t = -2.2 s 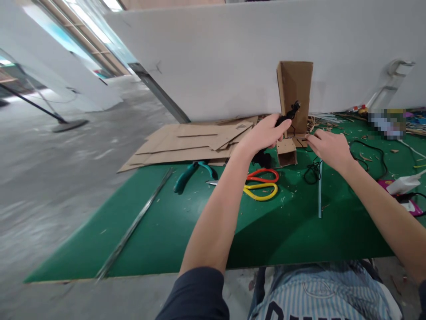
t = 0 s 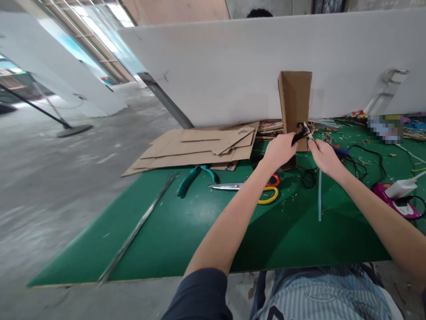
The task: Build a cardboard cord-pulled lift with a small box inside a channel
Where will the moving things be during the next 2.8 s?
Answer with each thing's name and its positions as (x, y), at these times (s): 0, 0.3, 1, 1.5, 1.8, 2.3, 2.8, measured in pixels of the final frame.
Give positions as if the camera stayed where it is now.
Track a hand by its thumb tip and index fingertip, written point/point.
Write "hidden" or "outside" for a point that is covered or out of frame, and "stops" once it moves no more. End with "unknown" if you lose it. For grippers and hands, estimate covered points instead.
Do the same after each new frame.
black cord bundle: (296, 140) (292, 136) (301, 146) (293, 133) (292, 138) (284, 147) (249, 170)
length of black cord: (308, 176) (308, 176) (306, 176) (307, 175) (306, 174) (298, 171) hidden
silver utility knife: (308, 132) (313, 140) (318, 136) (322, 148) (314, 153) (305, 156) hidden
left hand: (296, 142)/(296, 143) (293, 140)/(291, 143) (301, 148)/(297, 151) (299, 137)/(295, 144) (306, 131)/(298, 135) (293, 114)/(292, 121) (251, 151)/(251, 147)
right hand: (307, 139)/(311, 151) (307, 135)/(316, 148) (318, 134)/(316, 138) (311, 141)/(312, 140) (299, 154)/(303, 149) (291, 163)/(293, 152) unknown

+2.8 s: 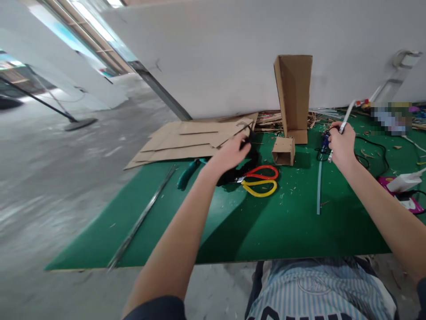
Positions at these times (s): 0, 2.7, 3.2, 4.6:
black cord bundle: (245, 164) (268, 114) stops
length of black cord: hidden (281, 133) (266, 151) (284, 148)
silver utility knife: hidden (307, 153) (272, 151) (257, 160)
left hand: (248, 144)/(247, 140) (277, 113)/(276, 125) (263, 102)/(266, 103) (282, 134)/(288, 136)

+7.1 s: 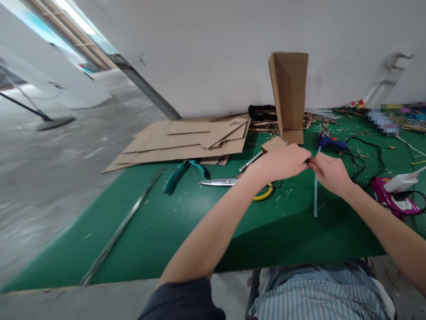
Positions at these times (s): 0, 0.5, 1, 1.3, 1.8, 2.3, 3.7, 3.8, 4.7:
length of black cord: (280, 182) (236, 131) (181, 126) (256, 164) (263, 171) (265, 173) (154, 118) (166, 115) (287, 172)
left hand: (309, 168)/(302, 172) (203, 74)/(219, 90) unknown
right hand: (310, 163)/(309, 165) (315, 159)/(311, 163) (314, 161)/(310, 163) (322, 153)/(316, 150) (320, 143)/(325, 149) (289, 180)/(282, 153) (319, 150)/(320, 138) (315, 153)/(320, 136) (293, 173)/(293, 171)

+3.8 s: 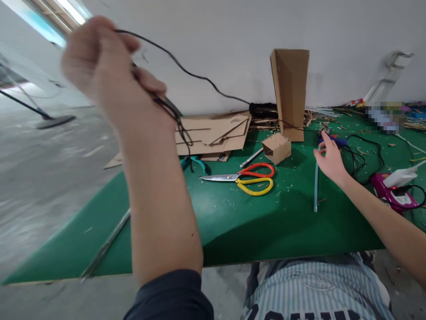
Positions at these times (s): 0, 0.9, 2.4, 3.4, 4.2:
length of black cord: (170, 108) (288, 167) (284, 153) (294, 154) (294, 154)
left hand: (103, 32)/(111, 22) (300, 160)/(301, 157) (266, 123)/(271, 117) (296, 140)/(296, 145) (280, 147)/(278, 149)
right hand: (316, 149)/(320, 132) (294, 167)/(294, 166) (304, 162)/(309, 135) (304, 151)/(306, 132) (319, 122)/(314, 130)

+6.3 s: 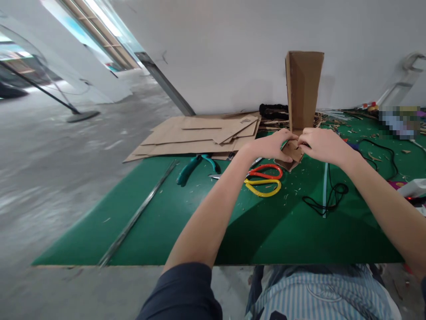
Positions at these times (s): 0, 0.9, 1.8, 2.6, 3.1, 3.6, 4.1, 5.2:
length of black cord: (328, 197) (328, 197) (329, 196) (328, 196) (328, 196) (328, 196) (328, 196) (356, 192)
small cardboard box: (290, 156) (290, 156) (292, 155) (303, 154) (298, 162) stops
blue hot glue gun: (351, 146) (351, 146) (351, 146) (351, 146) (351, 146) (341, 142) (336, 140) (335, 152)
left hand: (292, 162)/(298, 142) (293, 162)/(298, 145) (300, 148)/(299, 142) (299, 149)/(305, 139) (307, 135)/(305, 129) (303, 122)/(301, 127) (309, 129)/(299, 127) (300, 130)/(300, 132)
right hand: (303, 144)/(303, 149) (304, 145)/(305, 150) (302, 143)/(293, 142) (309, 134)/(307, 139) (306, 125)/(305, 131) (321, 132)/(318, 125) (346, 146)/(344, 139) (320, 156)/(319, 153)

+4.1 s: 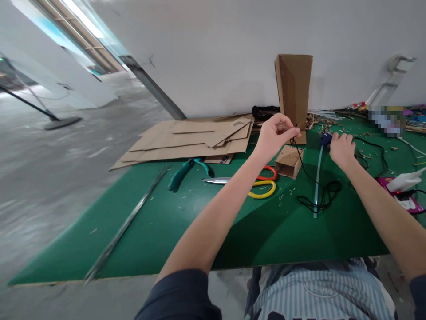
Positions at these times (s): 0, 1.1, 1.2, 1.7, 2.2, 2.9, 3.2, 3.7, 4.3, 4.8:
length of black cord: (321, 194) (348, 189) (348, 189) (348, 190) (347, 190) (347, 191) (326, 215) stops
blue hot glue gun: (328, 140) (326, 151) (327, 151) (326, 151) (327, 151) (334, 141) (328, 141) hidden hidden hidden
left hand: (299, 130)/(290, 128) (292, 131)/(292, 133) (291, 131)/(291, 133) (292, 132)/(293, 133) (292, 131)/(292, 134) (294, 127)/(294, 133) (290, 116)/(287, 124) (307, 135)/(301, 137) (314, 143)/(307, 141) (305, 130)/(303, 133)
right hand: (337, 144)/(335, 138) (312, 155)/(311, 153) (311, 155)/(311, 154) (312, 155)/(311, 155) (312, 155)/(311, 152) (323, 142)/(324, 141) (329, 149)/(334, 136) (315, 147)/(312, 131) (315, 144)/(315, 146) (316, 143)/(315, 143)

